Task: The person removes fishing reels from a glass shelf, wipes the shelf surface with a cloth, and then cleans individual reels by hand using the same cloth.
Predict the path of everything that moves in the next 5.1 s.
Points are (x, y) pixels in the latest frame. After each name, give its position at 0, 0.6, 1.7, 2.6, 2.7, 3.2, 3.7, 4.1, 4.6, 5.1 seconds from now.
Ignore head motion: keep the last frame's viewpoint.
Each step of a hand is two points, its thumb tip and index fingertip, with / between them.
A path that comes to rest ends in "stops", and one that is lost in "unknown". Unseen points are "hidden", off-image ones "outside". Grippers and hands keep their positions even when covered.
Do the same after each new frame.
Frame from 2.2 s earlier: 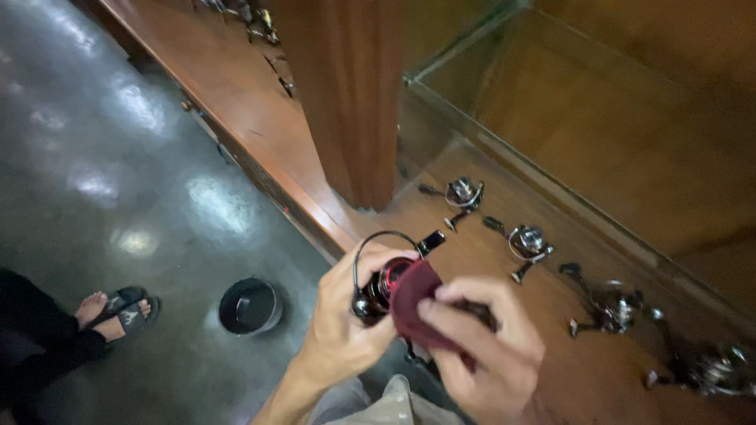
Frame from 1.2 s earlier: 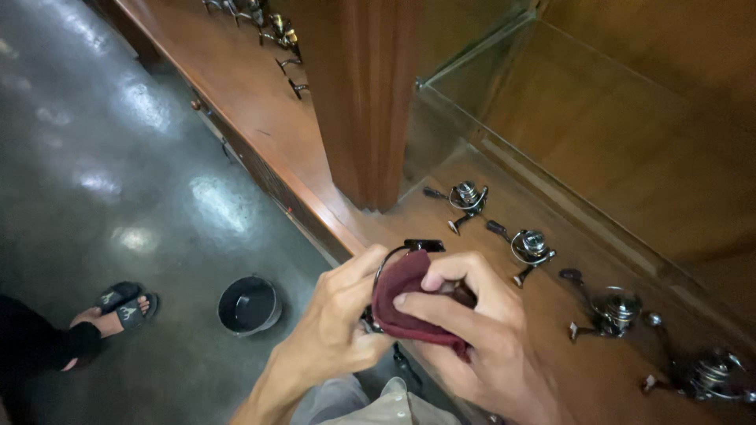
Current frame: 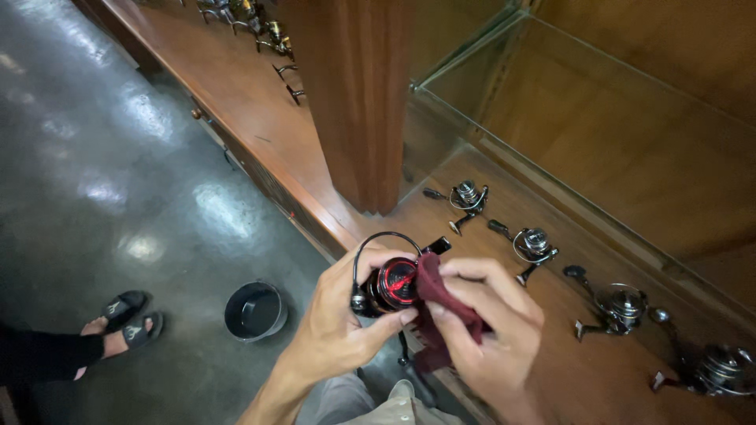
black and red fishing reel: (390, 287) (395, 296) (391, 267) (374, 333) (367, 315) (368, 288) (367, 287) (371, 294) (378, 303) (377, 302)
maroon cloth: (444, 307) (445, 300) (442, 310) (421, 353) (429, 321) (407, 346) (418, 310) (412, 317) (416, 331) (411, 331)
left hand: (417, 316)/(411, 269) (422, 331)/(417, 275) (411, 299)/(398, 259) (345, 320)/(412, 237) (331, 303)/(394, 228) (341, 278)/(398, 244) (343, 261)/(395, 246) (352, 271)/(399, 253) (359, 308)/(406, 259) (362, 276)/(409, 266)
right hand: (435, 302)/(437, 294) (438, 292)/(432, 277) (420, 319)/(424, 310) (410, 314)/(391, 315) (428, 293)/(420, 291) (404, 332)/(393, 338) (418, 313)/(417, 303) (411, 313)/(408, 311) (409, 325)/(406, 310) (415, 315)/(399, 298)

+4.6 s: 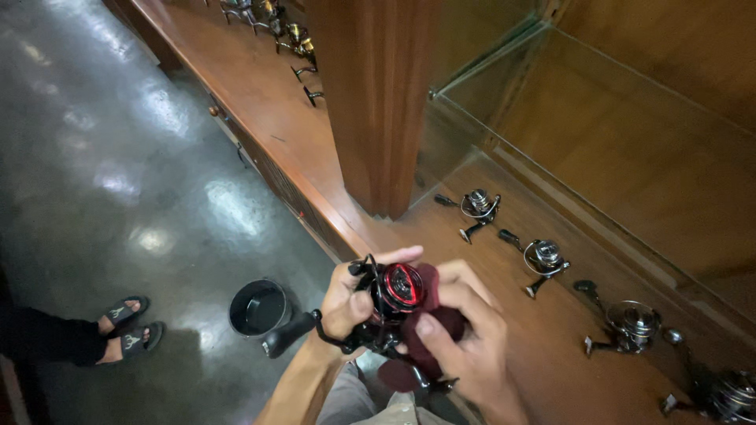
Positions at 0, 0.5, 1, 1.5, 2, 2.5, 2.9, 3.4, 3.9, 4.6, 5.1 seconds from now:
black and red fishing reel: (390, 301) (388, 300) (386, 297) (384, 311) (395, 312) (388, 283) (387, 247) (372, 234) (389, 241) (368, 236) (369, 237)
maroon cloth: (428, 331) (423, 330) (424, 320) (430, 317) (449, 331) (429, 315) (576, 299) (428, 285) (502, 256) (447, 304) (403, 280)
left hand: (372, 304)/(419, 259) (375, 273)/(421, 266) (360, 285)/(421, 264) (376, 285)/(421, 266) (383, 278)/(429, 256) (364, 251)/(415, 239) (364, 228)/(397, 231) (372, 228)/(365, 215) (393, 246)/(376, 229) (356, 259)/(343, 228) (362, 284)/(346, 240)
right hand: (421, 323)/(417, 309) (427, 314)/(412, 296) (422, 324)/(421, 323) (436, 325)/(431, 324) (453, 301)/(441, 306) (440, 299)/(439, 309) (516, 286)/(564, 272) (459, 284)/(458, 260) (557, 246)/(555, 236) (454, 287)/(460, 287) (401, 288)/(398, 269)

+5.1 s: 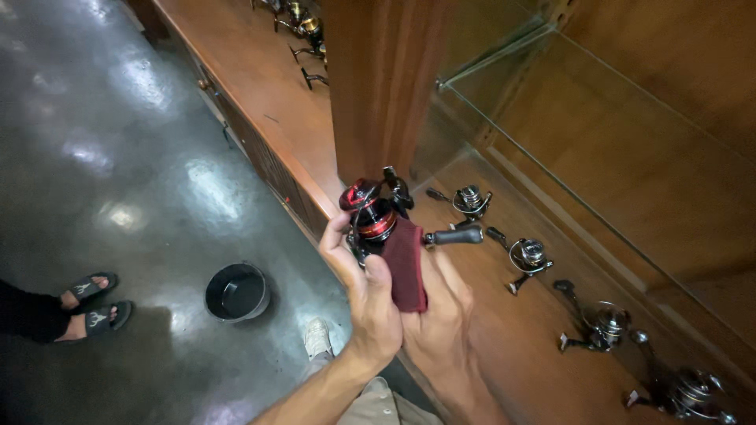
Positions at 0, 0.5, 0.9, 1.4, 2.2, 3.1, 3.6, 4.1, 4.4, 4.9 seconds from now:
black and red fishing reel: (376, 220) (380, 214) (391, 213) (393, 211) (398, 234) (406, 256) (384, 222) (332, 199) (328, 210) (335, 209)
maroon cloth: (404, 266) (424, 262) (408, 310) (418, 276) (410, 286) (441, 313) (407, 266) (389, 269) (365, 213) (398, 220)
left hand: (368, 265)/(349, 222) (370, 231)/(356, 200) (374, 222)/(380, 194) (373, 225)/(405, 192) (379, 257)/(450, 221) (389, 276)/(449, 228) (364, 246)/(418, 205) (312, 204)/(345, 188) (316, 226)/(350, 204) (318, 226)/(354, 203)
right hand: (402, 273)/(400, 255) (441, 265)/(440, 247) (422, 267)/(428, 233) (406, 299)/(405, 275) (414, 291)/(408, 290) (458, 295)/(454, 298) (417, 250)/(417, 244) (420, 231)/(420, 238) (363, 187)/(364, 195) (396, 198)/(394, 192)

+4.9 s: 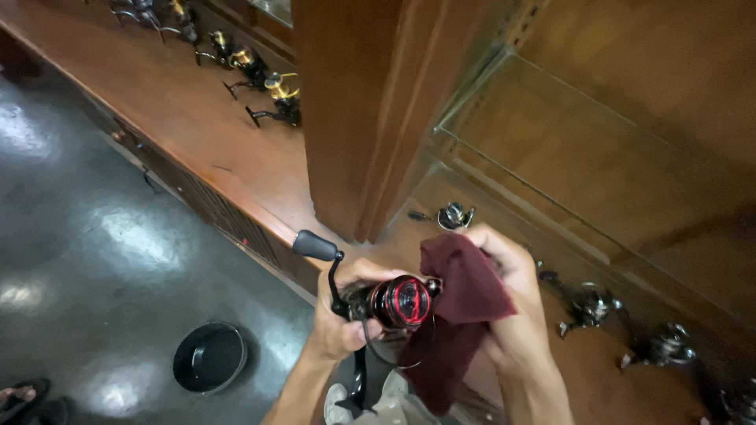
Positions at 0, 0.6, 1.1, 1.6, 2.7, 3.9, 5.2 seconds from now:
black and red fishing reel: (385, 302) (384, 317) (393, 332) (396, 353) (321, 280) (324, 286) (322, 312)
maroon cloth: (458, 301) (441, 325) (451, 330) (437, 248) (392, 339) (337, 349) (390, 331)
left hand: (380, 332)/(396, 286) (380, 343)/(398, 303) (405, 368)/(416, 314) (401, 371)/(418, 332) (298, 279)/(340, 253) (313, 273)/(357, 254) (322, 274)/(375, 247)
right hand: (444, 274)/(446, 272) (417, 311)/(420, 307) (459, 287)/(451, 283) (466, 214)/(462, 224) (410, 312)/(405, 303) (351, 352)/(341, 340) (405, 311)/(399, 303)

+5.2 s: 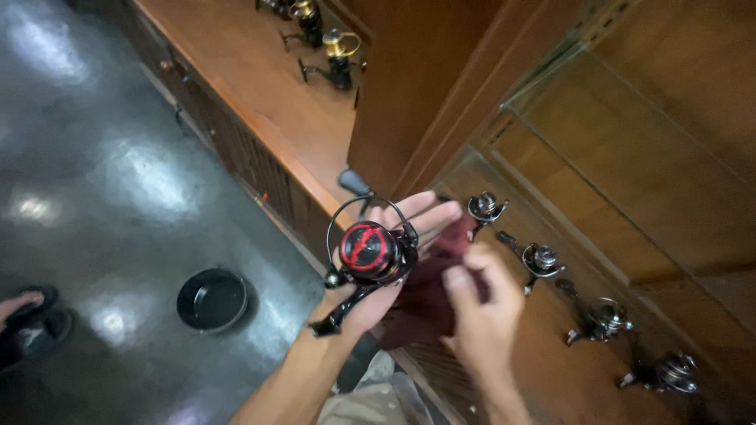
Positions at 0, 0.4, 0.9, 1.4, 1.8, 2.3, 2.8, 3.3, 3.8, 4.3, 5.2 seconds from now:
black and red fishing reel: (372, 256) (374, 267) (382, 281) (384, 270) (364, 244) (357, 229) (399, 217) (400, 203) (390, 205) (376, 203) (410, 224)
maroon cloth: (431, 289) (418, 318) (410, 319) (420, 310) (425, 303) (418, 242) (419, 291) (454, 294) (430, 283) (450, 278) (466, 227)
left hand: (381, 217)/(432, 204) (397, 226)/(453, 214) (390, 223)/(445, 223) (392, 235)/(419, 233) (361, 216)/(394, 208) (362, 218)/(407, 198) (336, 204)/(382, 184) (421, 230)/(387, 201) (397, 219)/(375, 189) (396, 221)/(372, 196) (430, 256)/(402, 217)
right hand: (451, 272)/(445, 264) (415, 299)/(438, 301) (393, 315)/(407, 308) (432, 293)/(428, 269) (455, 271)/(450, 273) (409, 270)/(404, 254) (397, 316)/(421, 247) (517, 250)/(506, 253) (451, 265)/(452, 262) (483, 263)/(493, 251) (473, 232)/(477, 212)

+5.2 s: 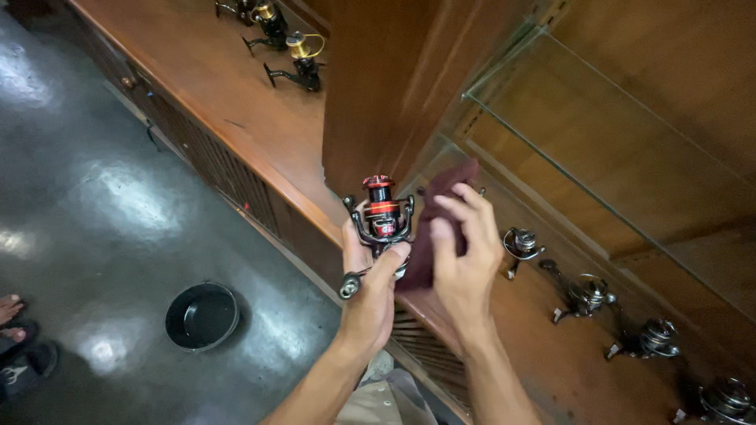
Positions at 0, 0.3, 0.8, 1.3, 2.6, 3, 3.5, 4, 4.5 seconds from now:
black and red fishing reel: (382, 220) (361, 215) (372, 198) (410, 232) (645, 48) (594, 42) (584, 53) stops
maroon cloth: (437, 218) (504, 246) (424, 287) (464, 343) (543, 168) (513, 155) (560, 273) (721, 411) outside
left hand: (406, 250)/(376, 214) (393, 250)/(345, 201) (384, 238)/(351, 189) (408, 273)/(417, 225) (551, 57)/(552, 21) (498, 137)/(512, 100) (536, 265)/(540, 238) outside outside
right hand: (445, 223)/(447, 203) (567, 222)/(555, 218) (410, 276)/(399, 279) (480, 325)/(446, 282) (567, 78)/(565, 85) (526, 72)/(536, 72) (589, 210)/(594, 208) outside/(732, 405) outside

